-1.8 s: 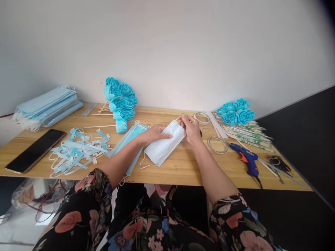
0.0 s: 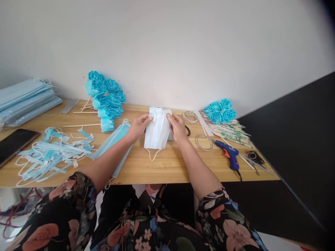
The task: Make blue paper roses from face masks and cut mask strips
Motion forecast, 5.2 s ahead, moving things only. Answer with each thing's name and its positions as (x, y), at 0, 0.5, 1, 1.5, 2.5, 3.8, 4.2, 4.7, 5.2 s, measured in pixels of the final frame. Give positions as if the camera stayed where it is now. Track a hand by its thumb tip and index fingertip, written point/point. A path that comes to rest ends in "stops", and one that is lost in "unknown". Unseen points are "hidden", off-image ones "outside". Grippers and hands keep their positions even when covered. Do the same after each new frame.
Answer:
pale face mask with ear loops: (158, 129) (162, 126) (161, 125) (164, 119) (153, 133) (137, 125) (135, 126) stops
pleated blue and white mask piece: hidden hidden hidden (163, 134) hidden (162, 128) (158, 125) (169, 129) (168, 125)
left hand: (155, 118)/(153, 122) (161, 129)/(158, 127) (160, 126)/(158, 124) (157, 122)/(152, 120) (152, 121)/(158, 130) (139, 114)/(138, 108) (155, 117)/(156, 119) (155, 128)/(159, 128) (155, 129)/(159, 125)
right hand: (167, 114)/(167, 120) (170, 113)/(169, 115) (172, 111)/(170, 115) (180, 108)/(179, 113) (165, 114)/(174, 125) (163, 126)/(167, 125) (161, 123)/(162, 119) (170, 117)/(169, 111) (172, 112)/(172, 107)

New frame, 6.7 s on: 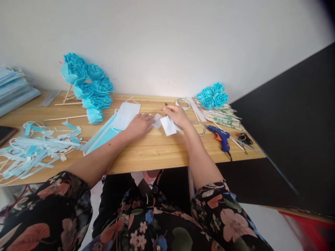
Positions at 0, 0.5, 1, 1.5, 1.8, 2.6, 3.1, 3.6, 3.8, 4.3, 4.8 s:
pleated blue and white mask piece: (169, 125) (171, 138) (175, 133) (172, 120) (160, 112) (148, 115) (146, 113) (147, 113) (150, 116) (151, 115) (153, 115)
left hand: (152, 125)/(155, 122) (148, 118)/(149, 116) (151, 120)/(154, 114) (151, 108)/(155, 117) (151, 106)/(160, 124) (149, 110)/(148, 111) (149, 109)/(149, 112) (148, 109)/(147, 115) (152, 111)/(151, 119) (149, 104)/(151, 118) (152, 113)/(152, 117)
right hand: (162, 108)/(160, 112) (165, 123)/(161, 121) (172, 116)/(168, 115) (170, 98)/(164, 99) (160, 87)/(158, 83) (157, 113)/(154, 109) (156, 114)/(155, 115) (155, 113)/(154, 114) (154, 110)/(152, 112) (155, 109)/(152, 102) (155, 108)/(152, 104)

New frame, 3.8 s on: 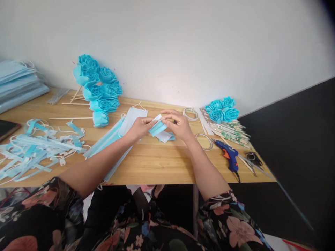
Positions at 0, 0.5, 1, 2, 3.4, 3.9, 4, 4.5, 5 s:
pleated blue and white mask piece: (158, 125) (158, 125) (160, 124) (161, 121) (159, 125) (160, 125) (158, 127) (155, 119) (143, 108)
black-handled scissors: (185, 126) (185, 126) (185, 126) (185, 126) (185, 126) (185, 126) (185, 126) (178, 124) (179, 116)
left hand: (161, 121)/(158, 128) (159, 115)/(158, 127) (160, 123)/(158, 126) (160, 120)/(157, 123) (159, 125)/(156, 129) (159, 123)/(158, 125) (160, 124)/(160, 123) (155, 118)/(153, 120) (144, 109)/(143, 107)
right hand: (162, 120)/(160, 121) (163, 119)/(161, 111) (164, 117)/(161, 113) (159, 124)/(158, 114) (160, 120)/(160, 122) (162, 118)/(162, 121) (160, 120)/(160, 123) (175, 115)/(174, 116) (178, 119)/(180, 113)

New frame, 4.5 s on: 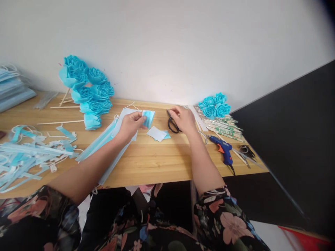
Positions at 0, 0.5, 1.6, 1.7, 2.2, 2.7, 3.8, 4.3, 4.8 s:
pleated blue and white mask piece: (148, 119) (136, 108) (132, 106) (132, 106) (138, 107) (139, 106) (134, 107) stops
black-handled scissors: (172, 122) (173, 115) (154, 127) (153, 127) (155, 123) (155, 122) (154, 124) (152, 124) (157, 124)
left hand: (149, 118)/(146, 119) (137, 109)/(136, 107) (133, 106)/(135, 102) (134, 106)/(135, 104) (140, 108)/(138, 107) (138, 109)/(134, 107) (142, 108)/(136, 106) (139, 105)/(135, 107) (139, 105)/(136, 108)
right hand: (168, 113)/(168, 114) (172, 117)/(174, 111) (151, 119)/(141, 126) (151, 119)/(141, 126) (154, 113)/(143, 119) (158, 109)/(144, 118) (154, 112)/(145, 117) (151, 116)/(142, 116) (156, 111)/(141, 122)

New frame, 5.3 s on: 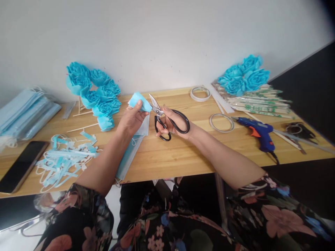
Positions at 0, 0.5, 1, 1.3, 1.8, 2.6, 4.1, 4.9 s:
right hand: (160, 101)/(150, 116) (159, 107)/(150, 116) (159, 106)/(148, 110) (159, 106)/(147, 108) (159, 107)/(147, 107) (159, 106)/(147, 106) (160, 105)/(148, 110) (162, 102)/(146, 111)

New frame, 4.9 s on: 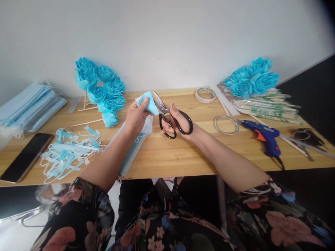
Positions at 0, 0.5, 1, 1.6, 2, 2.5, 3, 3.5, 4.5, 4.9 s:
pleated blue and white mask piece: (148, 102) (151, 105) (151, 105) (150, 105) (158, 105) (167, 109) (167, 113) (168, 115) (167, 112) (164, 109)
black-handled scissors: (169, 116) (170, 115) (170, 116) (183, 112) (188, 110) (200, 106) stops
left hand: (150, 95)/(149, 101) (155, 100)/(154, 105) (154, 98)/(153, 104) (153, 98)/(150, 104) (161, 108)/(158, 98) (164, 110)/(163, 106) (164, 110)/(162, 114) (165, 112)/(164, 115) (166, 111)/(161, 113) (162, 107)/(157, 111)

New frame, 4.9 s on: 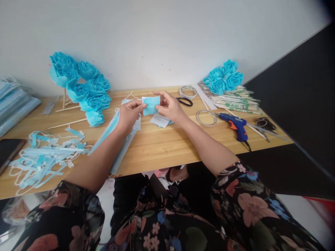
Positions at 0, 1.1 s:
right hand: (156, 107)/(152, 94) (161, 103)/(158, 104)

